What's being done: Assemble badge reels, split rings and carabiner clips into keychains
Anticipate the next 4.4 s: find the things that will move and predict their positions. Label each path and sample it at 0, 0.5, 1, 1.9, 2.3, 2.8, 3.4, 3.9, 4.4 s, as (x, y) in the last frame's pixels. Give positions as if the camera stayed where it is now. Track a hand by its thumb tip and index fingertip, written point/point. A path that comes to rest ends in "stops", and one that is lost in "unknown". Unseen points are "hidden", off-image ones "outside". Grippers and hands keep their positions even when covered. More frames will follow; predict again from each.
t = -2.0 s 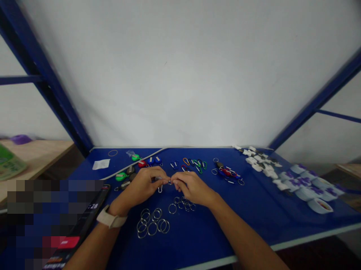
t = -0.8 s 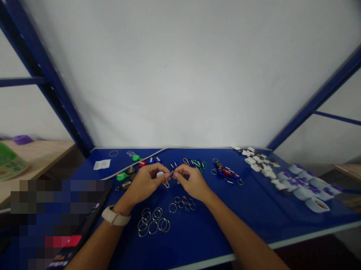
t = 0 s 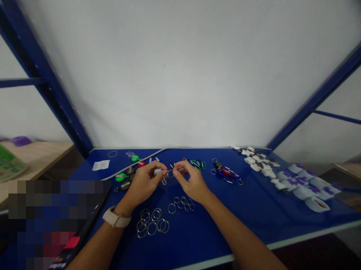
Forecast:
white badge reel with silver carabiner: (158, 173) (162, 176) (160, 174) (160, 175) (160, 175) (159, 177) (161, 175) (176, 172) (219, 161)
right hand: (175, 172)/(173, 168) (172, 176)/(171, 179) (170, 180)/(172, 183) (172, 179)/(173, 184) (172, 182)/(172, 186) (191, 159)/(192, 167) (185, 163)/(187, 170) (186, 161)/(187, 167) (225, 145)/(223, 150)

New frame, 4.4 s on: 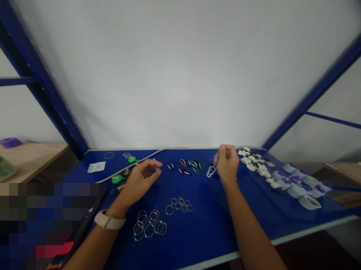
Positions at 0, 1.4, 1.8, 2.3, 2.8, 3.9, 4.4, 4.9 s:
white badge reel with silver carabiner: (215, 161) (228, 181) stops
left hand: (162, 171)/(161, 167) (157, 168)/(158, 167) (162, 172)/(164, 171) (171, 198)/(173, 193) (166, 198)/(170, 191) (156, 173)/(160, 164) (132, 168)/(136, 162) (136, 171)/(129, 167)
right hand: (222, 145)/(220, 151) (187, 173)/(185, 171) (187, 173)/(186, 172) (188, 169)/(187, 171) (186, 169)/(186, 171) (181, 176)/(177, 170) (182, 178)/(181, 180) (181, 178)/(180, 179)

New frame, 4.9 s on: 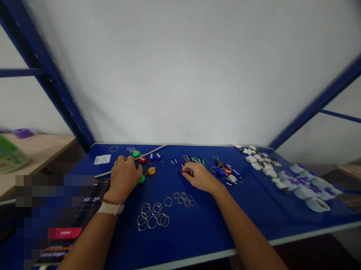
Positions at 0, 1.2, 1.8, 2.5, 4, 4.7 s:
black badge reel: hidden (136, 159) (169, 171) (171, 177) (170, 179) (170, 181)
black carabiner clip: (186, 173) hidden hidden hidden (181, 177) (175, 175)
small silver split ring: (177, 196) (176, 195) (174, 178) (173, 176) (179, 192) (179, 192)
left hand: (139, 165)/(133, 161) (139, 160)/(138, 156) (169, 172)/(172, 167) (175, 180)/(177, 175) (173, 171)/(172, 177) (173, 173)/(174, 176)
right hand: (184, 174)/(183, 174) (175, 197)/(176, 197) (173, 178)/(174, 181) (174, 176)/(178, 183) (182, 178)/(183, 177) (174, 178)/(175, 181)

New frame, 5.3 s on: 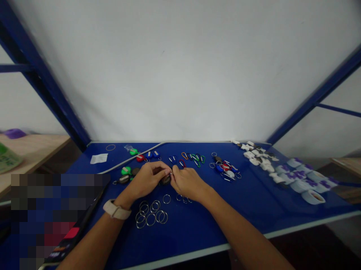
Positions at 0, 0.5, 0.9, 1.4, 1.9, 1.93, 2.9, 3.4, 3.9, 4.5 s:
black badge reel: (166, 179) (167, 177) (169, 174) (167, 171) (174, 177) (174, 178) (159, 161) (159, 162) (160, 166) (157, 168)
black carabiner clip: (173, 170) (174, 168) (174, 167) (174, 169) (179, 171) (179, 171) (149, 159) (149, 163) (167, 178) (158, 181)
large silver split ring: (166, 199) (166, 199) (166, 199) (166, 199) (166, 199) (166, 199) (166, 199) (170, 199) (173, 171) (173, 168)
left hand: (171, 171)/(172, 175) (169, 169)/(171, 172) (168, 167)/(170, 168) (166, 166)/(168, 166) (176, 173)/(171, 171) (176, 174)/(171, 171) (164, 163)/(160, 151) (165, 165)/(161, 153) (167, 169)/(163, 165) (168, 167)/(169, 170)
right hand: (171, 176)/(173, 175) (170, 174)/(174, 173) (174, 168)/(175, 175) (172, 169)/(176, 178) (174, 160)/(178, 169) (174, 160)/(178, 169) (167, 201)/(166, 195) (169, 195)/(169, 197) (174, 168)/(175, 168) (171, 171)/(172, 167)

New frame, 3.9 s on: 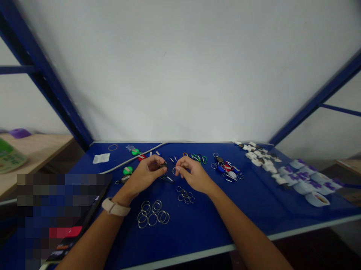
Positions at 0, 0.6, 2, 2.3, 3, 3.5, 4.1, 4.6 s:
black badge reel: (162, 167) (159, 168) (157, 168) (158, 176) (153, 179) (149, 182) (158, 183) (160, 179)
black carabiner clip: (169, 178) (160, 181) hidden hidden hidden (162, 179) hidden hidden
left hand: (169, 169)/(165, 165) (170, 167)/(171, 171) (170, 167)/(170, 169) (164, 177)/(170, 169) (161, 172)/(166, 170) (153, 186)/(158, 187) (163, 186)/(165, 186) (166, 181)/(167, 184)
right hand: (176, 168)/(177, 169) (173, 171)/(174, 167) (176, 168)/(174, 172) (177, 172)/(174, 175) (177, 173)/(174, 177) (177, 174)/(174, 177) (177, 173)/(175, 177) (176, 176)/(174, 180)

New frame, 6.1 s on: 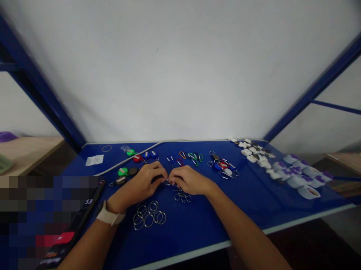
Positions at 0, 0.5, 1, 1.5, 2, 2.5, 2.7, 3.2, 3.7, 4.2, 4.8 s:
black badge reel: (158, 178) (159, 178) (159, 174) (158, 172) (158, 169) (161, 174) (160, 174) (159, 172) (158, 169) (158, 169) (155, 168)
large silver split ring: (169, 182) (169, 182) (168, 177) (171, 169) (169, 170) (172, 167) (171, 168) (171, 172) (170, 169) (170, 168) (187, 153)
left hand: (164, 177)/(167, 183) (164, 177)/(166, 183) (164, 174)/(168, 176) (166, 171)/(168, 172) (164, 167)/(168, 169) (167, 172)/(170, 174) (168, 172)/(169, 173) (166, 170)/(169, 172) (165, 166)/(166, 168) (165, 168)/(167, 169) (162, 167)/(164, 166)
right hand: (173, 179)/(170, 186) (174, 179)/(171, 186) (170, 175)/(170, 179) (172, 166)/(171, 167) (170, 170)/(168, 169) (172, 163)/(173, 164) (171, 164)/(171, 164) (170, 170)/(170, 173) (170, 168)/(171, 170) (173, 167)/(170, 169) (190, 151)/(188, 151)

